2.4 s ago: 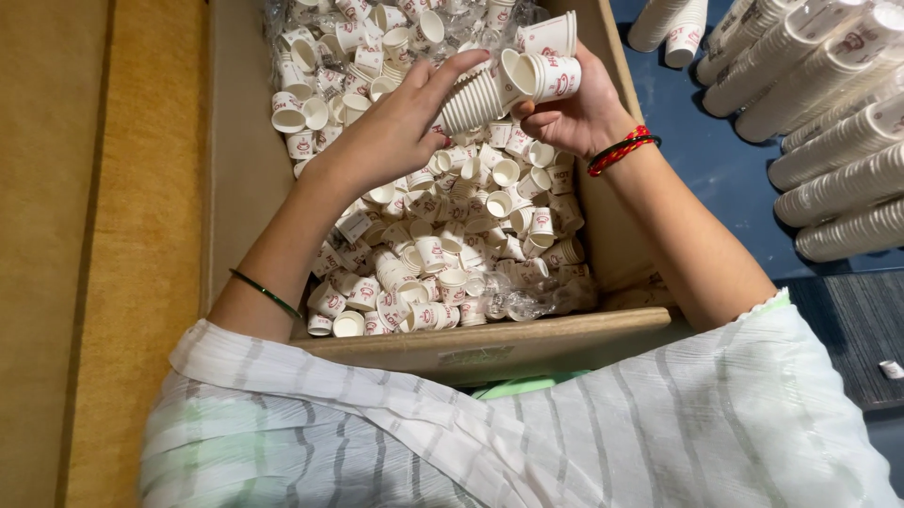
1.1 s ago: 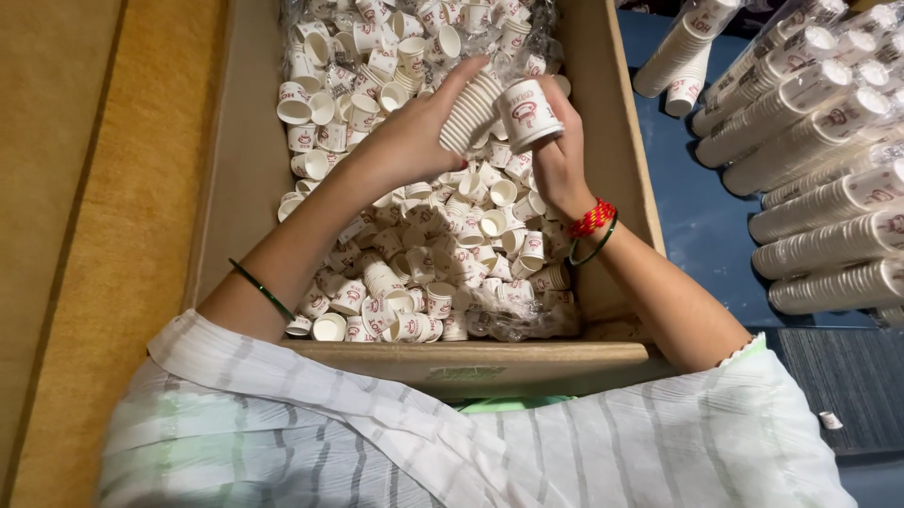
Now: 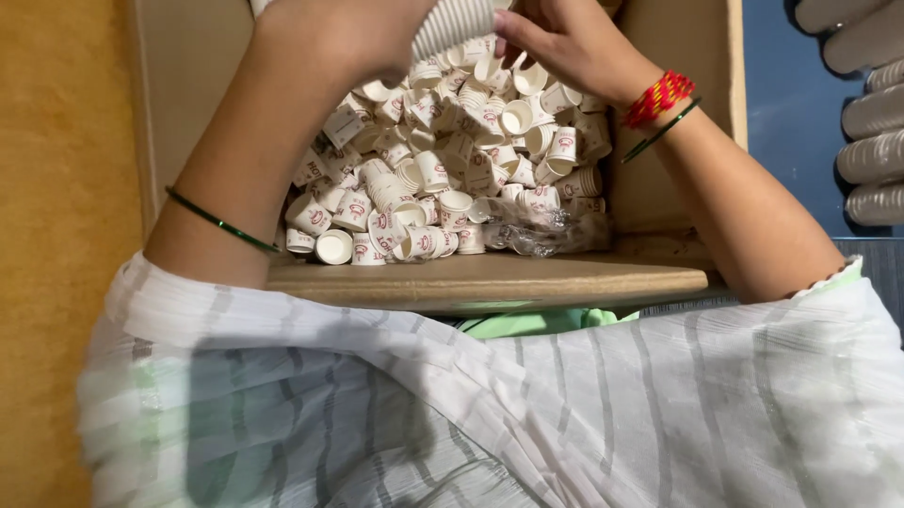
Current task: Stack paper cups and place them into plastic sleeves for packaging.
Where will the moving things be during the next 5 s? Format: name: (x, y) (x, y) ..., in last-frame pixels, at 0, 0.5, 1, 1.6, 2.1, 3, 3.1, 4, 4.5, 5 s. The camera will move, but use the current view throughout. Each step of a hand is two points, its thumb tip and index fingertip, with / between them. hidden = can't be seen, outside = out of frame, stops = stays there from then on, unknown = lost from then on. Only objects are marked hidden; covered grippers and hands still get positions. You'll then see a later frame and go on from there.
tall stack of paper cups: (452, 23) hidden hidden (465, 34) (547, 6) outside outside outside stops
short stack of paper cups: hidden hidden hidden (501, 146) (615, 11) hidden hidden hidden hidden hidden
right hand: (496, 33)/(503, 18) (462, 194)/(408, 153) (391, 211)/(374, 202) (524, 174)/(477, 142) outside outside outside (807, 279)/outside (637, 352)/(657, 336) (641, 395)/(652, 381)

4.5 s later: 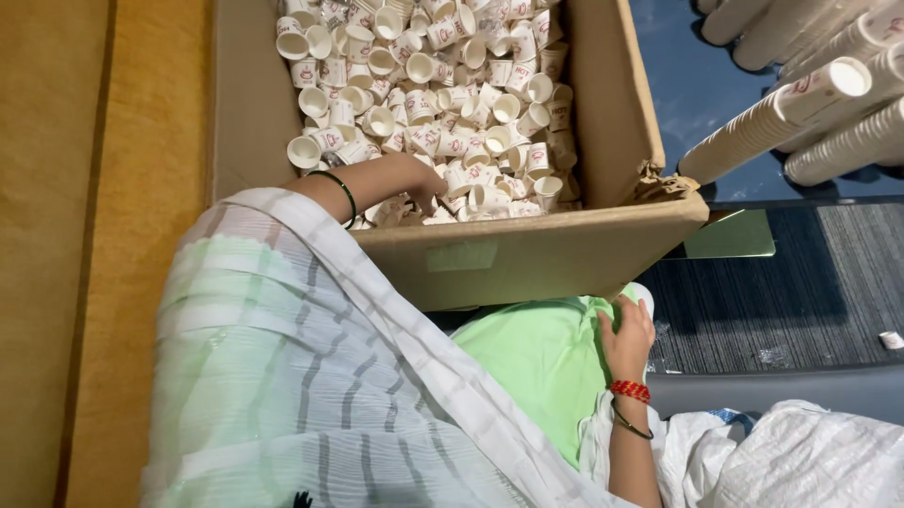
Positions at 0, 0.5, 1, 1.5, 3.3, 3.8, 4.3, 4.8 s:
tall stack of paper cups: (770, 123) (770, 123) (770, 123) (770, 123) (770, 123) (770, 123) (705, 140) (774, 202)
clear printed plastic sleeve: hidden hidden outside (867, 322) hidden hidden (712, 133) (782, 207)
left hand: (428, 216)/(436, 194) (466, 78)/(488, 63) outside outside unknown
right hand: (600, 311)/(616, 295) (602, 339)/(610, 325) (603, 341)/(611, 330) (807, 367)/(826, 324) unknown

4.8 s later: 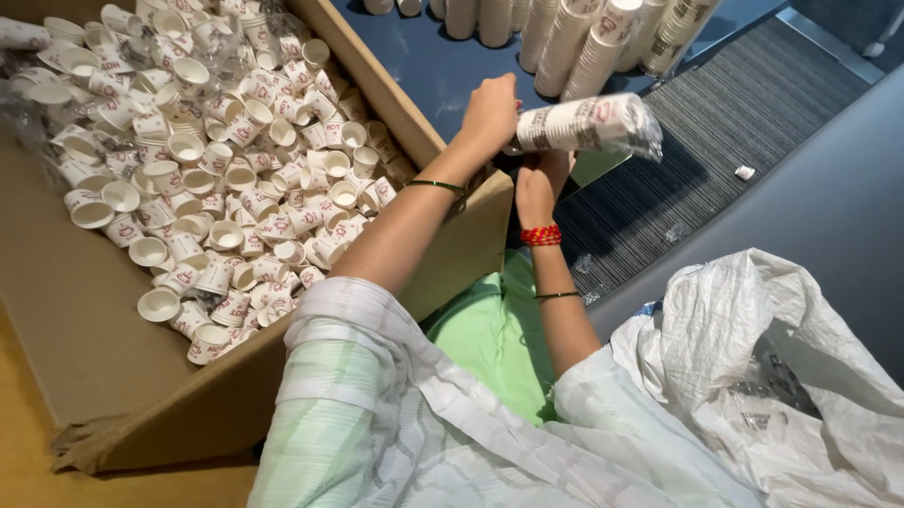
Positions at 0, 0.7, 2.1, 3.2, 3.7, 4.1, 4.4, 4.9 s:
tall stack of paper cups: (582, 126) (660, 194) (644, 271) (593, 294) (571, 182) (551, 152) (547, 150) (594, 196)
clear printed plastic sleeve: (590, 126) (664, 194) (650, 274) (600, 289) (573, 185) (554, 154) (552, 152) (598, 193)
left hand: (511, 98)/(510, 97) (622, 163)/(623, 145) (610, 183)/(595, 180) (619, 184)/(598, 189) (558, 94)/(567, 110) (504, 69)/(519, 82) (497, 62)/(511, 80) (610, 124)/(627, 105)
right hand: (534, 154)/(539, 142) (623, 224)/(617, 201) (605, 234)/(602, 223) (676, 252)/(659, 249) (638, 265)/(643, 249) (555, 230)/(592, 235) (555, 234)/(570, 243) (590, 226)/(660, 203)

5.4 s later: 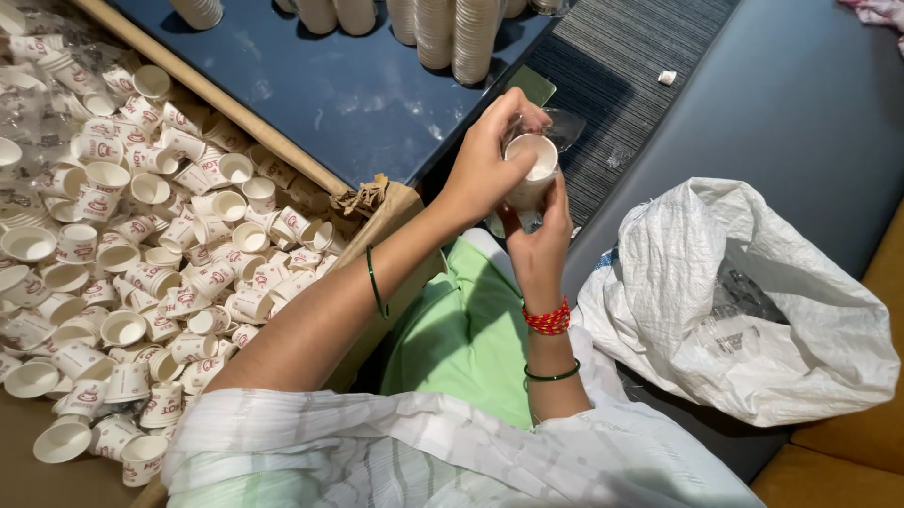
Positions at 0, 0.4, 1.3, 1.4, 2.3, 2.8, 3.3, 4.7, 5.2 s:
tall stack of paper cups: (528, 172) (536, 188) (492, 206) (504, 183) (312, 25) (310, 25) (310, 34) (273, 35) (273, 35)
clear printed plastic sleeve: (534, 162) (539, 184) (492, 206) (506, 185) (312, 25) (310, 25) (310, 34) (273, 35) (273, 35)
left hand: (527, 153)/(537, 120) (546, 135)/(546, 125) (516, 111)/(516, 115) (490, 87)/(493, 102) (707, 312)/(699, 281) unknown
right hand: (499, 203)/(544, 156) (511, 202)/(557, 152) (510, 199)/(533, 149) (527, 194)/(540, 144) (319, 72)/(342, 25) (320, 72)/(338, 21) (316, 75)/(336, 25) (186, 451)/(163, 453) (276, 323)/(255, 331)

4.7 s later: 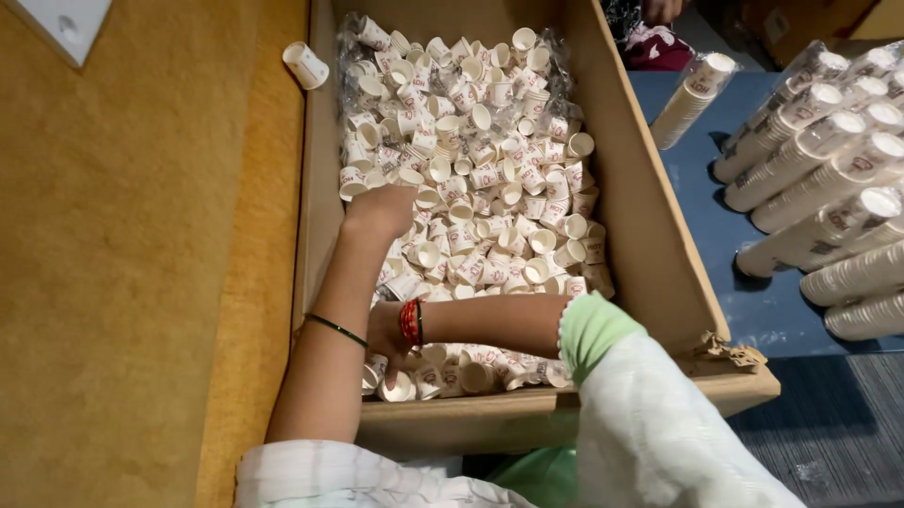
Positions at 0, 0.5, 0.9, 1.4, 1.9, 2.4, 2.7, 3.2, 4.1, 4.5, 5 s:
stack of paper cups: hidden hidden hidden (498, 221) (522, 229) (520, 233) (522, 233) hidden hidden hidden (482, 258)
printed paper cup: hidden hidden (530, 239) (554, 199) (541, 222) hidden hidden hidden hidden hidden hidden
few printed paper cups: hidden hidden hidden hidden hidden hidden hidden hidden hidden (515, 378) (498, 255)
left hand: (398, 209)/(407, 202) (422, 219)/(432, 214) (484, 272)/(507, 200) (514, 255)/(520, 206) (548, 266)/(564, 204) (546, 252)/(524, 215) (546, 252)/(517, 202) (457, 221)/(466, 197) (473, 283)/(487, 265) (467, 286)/(473, 261) (471, 286)/(479, 234)
right hand: (393, 389)/(371, 368) (522, 366)/(494, 351) (527, 259)/(518, 243) (576, 176)/(535, 203) (541, 232)/(535, 240) (570, 191)/(552, 195) (554, 224)/(552, 187) (532, 224)/(543, 191) (561, 382)/(525, 356) (502, 383)/(495, 378) (497, 272)/(495, 242)

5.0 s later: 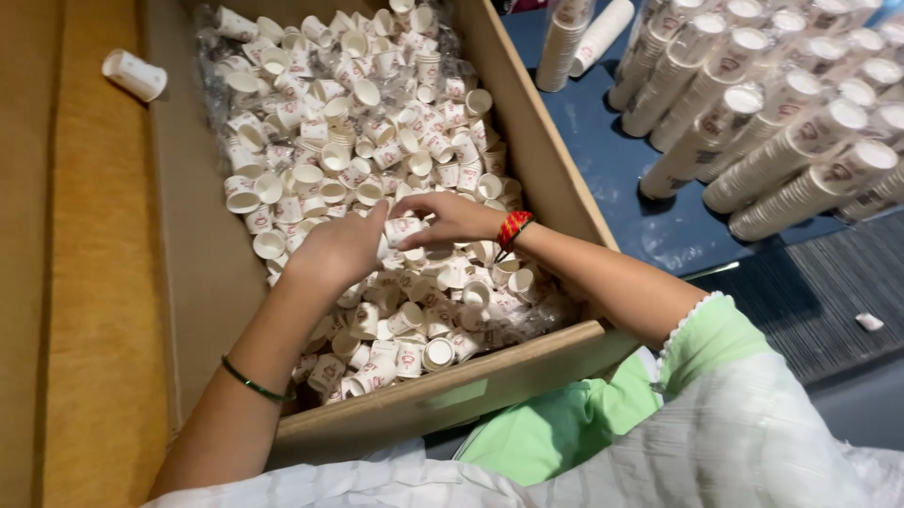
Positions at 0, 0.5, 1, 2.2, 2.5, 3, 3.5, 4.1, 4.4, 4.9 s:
stack of paper cups: (384, 237) (395, 202) (402, 201) (387, 242) (383, 240) (403, 200) (371, 227) (386, 231) stops
few printed paper cups: (407, 229) (445, 202) hidden hidden hidden hidden hidden hidden hidden hidden
left hand: (379, 268)/(376, 213) (407, 221)/(405, 197) (419, 216)/(377, 180) (367, 244)/(380, 230) (369, 249)/(382, 224) (396, 237)/(400, 169) (348, 236)/(366, 214) (369, 237)/(384, 221) (360, 243)/(384, 216) (374, 233)/(385, 220)
right hand: (407, 247)/(404, 216) (421, 163)/(399, 175) (419, 162)/(395, 166) (475, 324)/(485, 310) (402, 248)/(423, 254) (409, 201)/(400, 205) (415, 284)/(419, 269) (496, 292)/(492, 286) (511, 319)/(480, 297) (505, 320)/(488, 309)

